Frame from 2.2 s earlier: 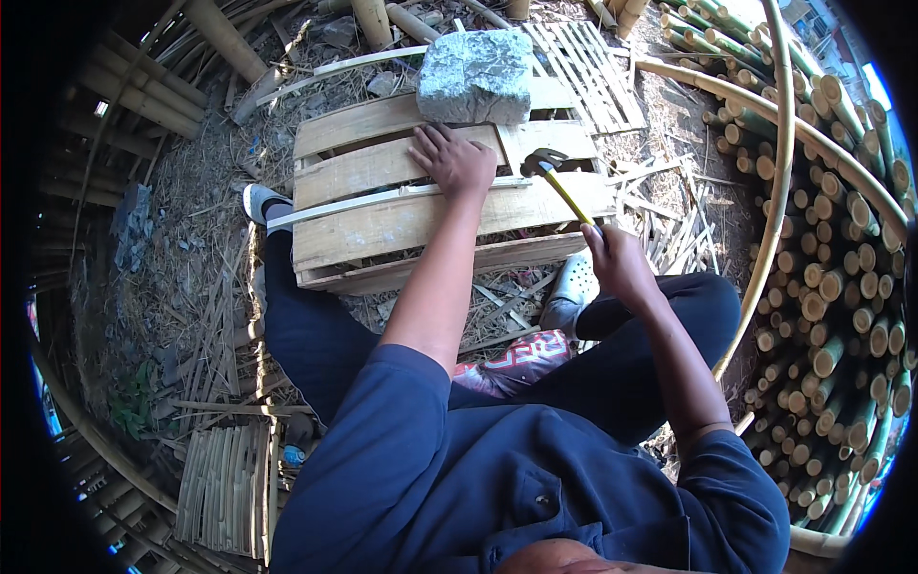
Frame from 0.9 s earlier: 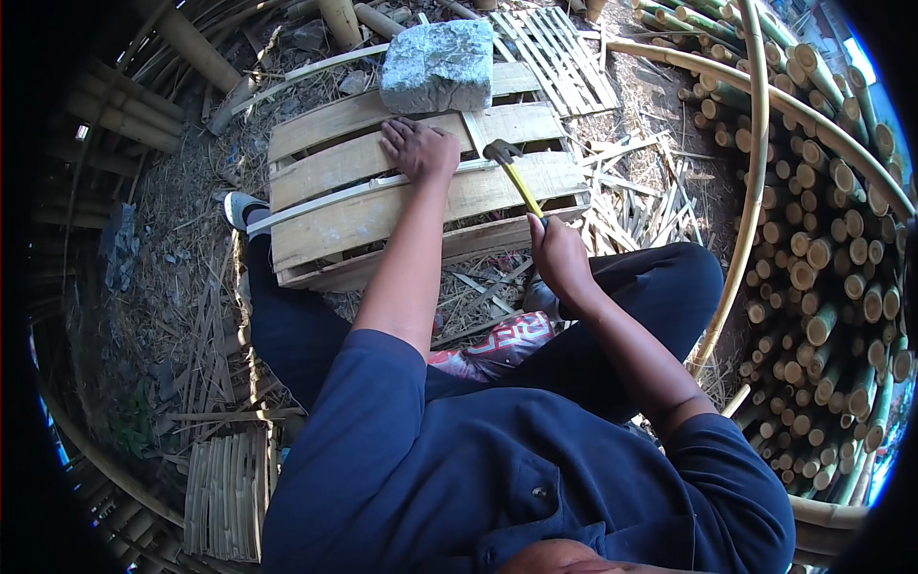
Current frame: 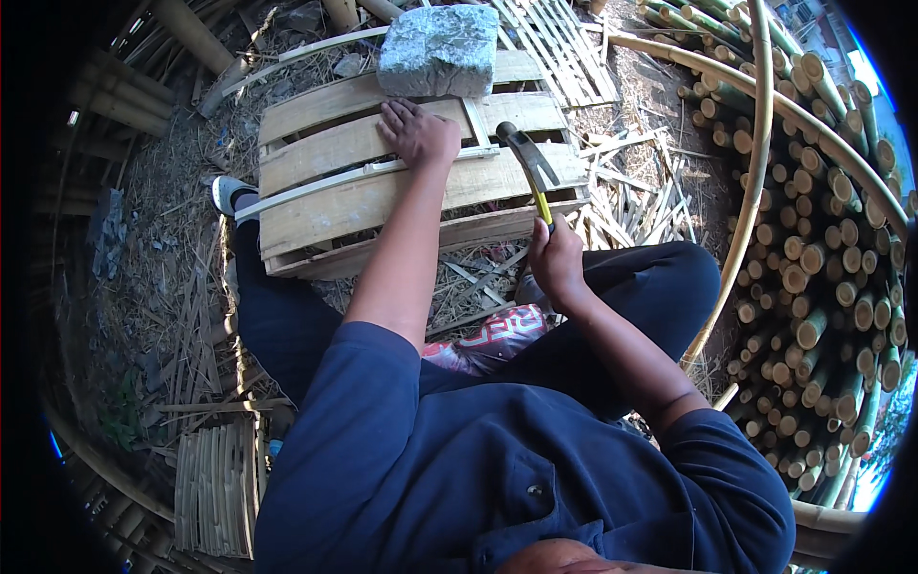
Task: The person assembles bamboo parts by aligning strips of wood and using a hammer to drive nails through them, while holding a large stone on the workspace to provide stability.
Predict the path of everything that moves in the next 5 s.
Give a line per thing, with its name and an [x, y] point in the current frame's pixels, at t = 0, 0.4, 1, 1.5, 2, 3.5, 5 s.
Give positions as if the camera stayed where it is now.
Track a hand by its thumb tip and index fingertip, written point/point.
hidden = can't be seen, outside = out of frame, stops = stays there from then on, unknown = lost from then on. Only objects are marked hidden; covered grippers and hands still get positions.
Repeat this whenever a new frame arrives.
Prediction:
yellow and black claw hammer: [542, 204] [518, 197] [524, 188] [522, 177] [518, 185] hidden [555, 167]
left hand: [432, 116]/[395, 99] [434, 116]/[398, 98] [432, 117]/[395, 97] [428, 117]/[393, 97] [428, 118]/[395, 98] [490, 158]/[483, 141] [448, 132]/[455, 129]
right hand: [532, 219]/[542, 232] [526, 220]/[543, 238] [531, 203]/[543, 224] [529, 202]/[544, 225] [526, 204]/[542, 226] [433, 50]/[452, 41] [471, 132]/[471, 137]

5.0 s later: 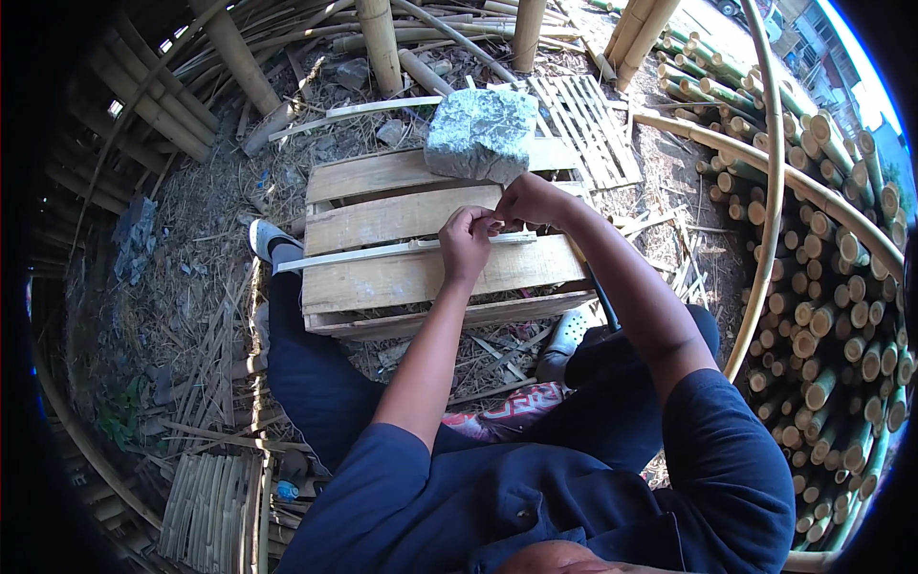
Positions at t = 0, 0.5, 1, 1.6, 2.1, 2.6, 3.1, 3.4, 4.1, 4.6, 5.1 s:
large gray stone block: [480, 135] [481, 134] [499, 118] [652, 173] [587, 185] [615, 188] [615, 188] hidden hidden hidden hidden
pale bamboo strip with a node: [406, 248] [409, 247] [410, 248] [416, 247] [413, 251] [407, 248] [398, 208] [359, 172] [263, 371] [256, 219] [265, 308]
flat pale bamboo strip: [508, 200] [508, 200] [508, 200] [508, 200] [508, 200] [508, 200] [494, 117] [498, 75] [517, 125] [397, 140] [386, 219]
left hand: [485, 217]/[492, 215] [509, 236]/[515, 233] [506, 238]/[517, 223] [510, 232]/[510, 228] [501, 235]/[498, 236] [484, 218]/[483, 217] [452, 133]/[452, 135] [434, 39]/[439, 44] [393, 78]/[401, 86] [151, 170]/[166, 166] [165, 269]/[178, 262]
right hand: [506, 218]/[505, 222] [518, 121]/[525, 146] [499, 90]/[515, 99] [636, 148]/[663, 146] [566, 207]/[590, 213] [559, 208]/[537, 175] [500, 161]/[508, 152] [502, 100]/[515, 80] [533, 201]/[539, 152] [430, 226]/[412, 149] [446, 273]/[416, 230]

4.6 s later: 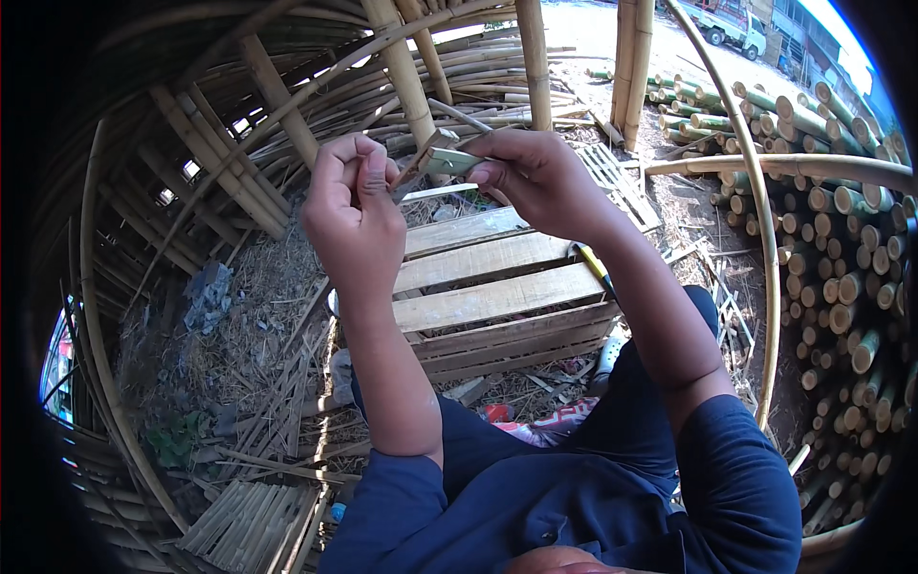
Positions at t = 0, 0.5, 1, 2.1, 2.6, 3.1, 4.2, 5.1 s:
pale bamboo strip with a node: [410, 172] [408, 202] [406, 211] [418, 263] [435, 230] [454, 230] [477, 225] [451, 239]
flat pale bamboo strip: [453, 162] [442, 191] [440, 207] [466, 261] [515, 231] [498, 229] [522, 215] [609, 162]
left hand: [376, 150]/[380, 151] [374, 181]/[377, 182] [379, 192]/[378, 192] [399, 246]/[380, 235] [407, 199]/[412, 199] [431, 190]/[436, 192] [456, 202]/[456, 197] [420, 234]/[414, 236]
right hand: [466, 177]/[459, 159] [472, 191]/[461, 175] [464, 214]/[454, 203] [501, 252]/[457, 231] [485, 243]/[466, 181] [491, 246]/[491, 188] [519, 237]/[504, 178] [553, 240]/[535, 232]

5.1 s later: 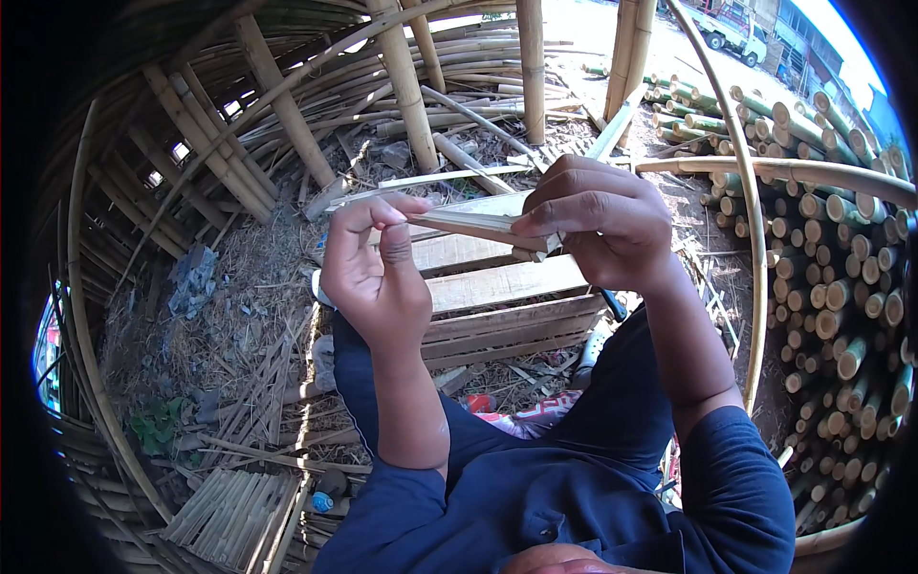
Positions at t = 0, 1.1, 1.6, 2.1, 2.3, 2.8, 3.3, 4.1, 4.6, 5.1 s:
pale bamboo strip with a node: [438, 221] [407, 255] [414, 281] [410, 262] [397, 265] [395, 292] [395, 288] [456, 260] [466, 260] [465, 263]
flat pale bamboo strip: [608, 138] [571, 201] [559, 238] [580, 239] [569, 229] [606, 236] [623, 247] [552, 232] [543, 245] [547, 251]
left hand: [406, 215]/[399, 217] [446, 275]/[456, 274] [442, 287]/[445, 288] [444, 278]/[444, 278] [446, 280]/[443, 278] [466, 285]/[462, 282] [464, 282]/[460, 283] [463, 273]/[472, 269] [466, 277]/[478, 276] [464, 281]/[469, 282]
right hand: [542, 226]/[524, 216] [515, 304]/[495, 303] [517, 293]/[485, 283] [518, 264]/[510, 248] [520, 261]/[512, 248] [532, 254]/[517, 238] [544, 258]/[522, 239] [527, 303]/[504, 288] [518, 318]/[498, 301] [516, 317]/[497, 303]

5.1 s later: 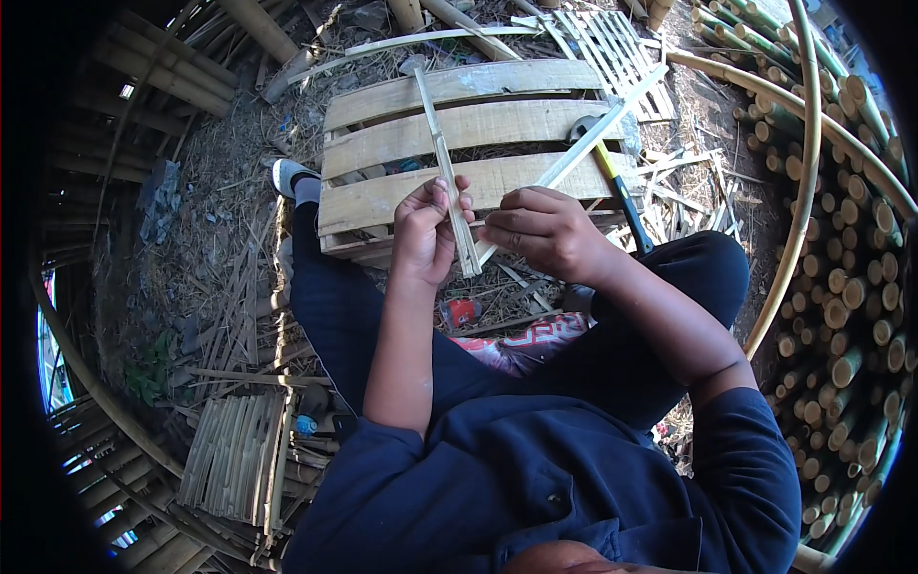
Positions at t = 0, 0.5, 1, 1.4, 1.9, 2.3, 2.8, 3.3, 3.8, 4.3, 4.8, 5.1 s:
pale bamboo strip with a node: [445, 162] [447, 166] [464, 168] [436, 163] [342, 188] [346, 187] [357, 189] stops
flat pale bamboo strip: [568, 161] [569, 175] [578, 181] [544, 196] [527, 172] [519, 180] [559, 168] [568, 163] [559, 163] stops
left hand: [443, 187]/[450, 189] [441, 187]/[451, 190] [468, 198]/[475, 201] [449, 199]/[433, 166] [373, 192]/[369, 190] [379, 203]/[345, 196] [508, 207]/[497, 193] [557, 186]/[548, 186] [536, 170]/[529, 168] [527, 173]/[522, 170] stops
right hand: [514, 249]/[488, 231] [507, 251]/[488, 216] [483, 210]/[479, 199] [566, 116]/[570, 124] [620, 118]/[623, 118] [602, 144]/[604, 146] [540, 197]/[539, 201] [567, 176]/[568, 185] [678, 204]/[679, 210] [620, 237]/[631, 242] [629, 237]/[631, 238] [652, 221]/[655, 223]

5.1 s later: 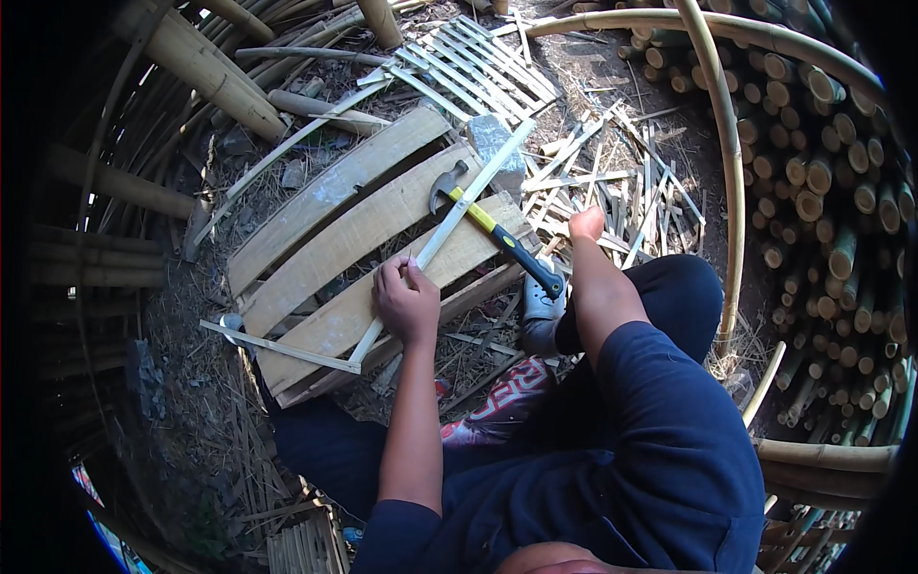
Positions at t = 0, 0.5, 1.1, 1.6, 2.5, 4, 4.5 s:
pale bamboo strip with a node: [277, 347] [281, 341] [274, 356] [273, 355] [282, 334] [270, 381] [270, 381]
flat pale bamboo strip: [445, 230] [446, 229] [443, 228] [446, 225] [444, 228] [428, 267] [428, 267]
greenish bamboo strip: hidden hidden hidden hidden [583, 154] [173, 431] [185, 233]
left hand: [409, 263]/[404, 263] [415, 258]/[409, 257] [404, 268]/[398, 267] [404, 267]/[398, 266] [414, 254]/[410, 253] [238, 398]/[234, 399] [266, 222]/[264, 224]
right hand: [579, 216]/[584, 215] [589, 210]/[591, 208] [519, 236]/[526, 247] [547, 219]/[546, 219] [635, 82]/[631, 90] [525, 328]/[513, 307] [539, 349]/[535, 340]

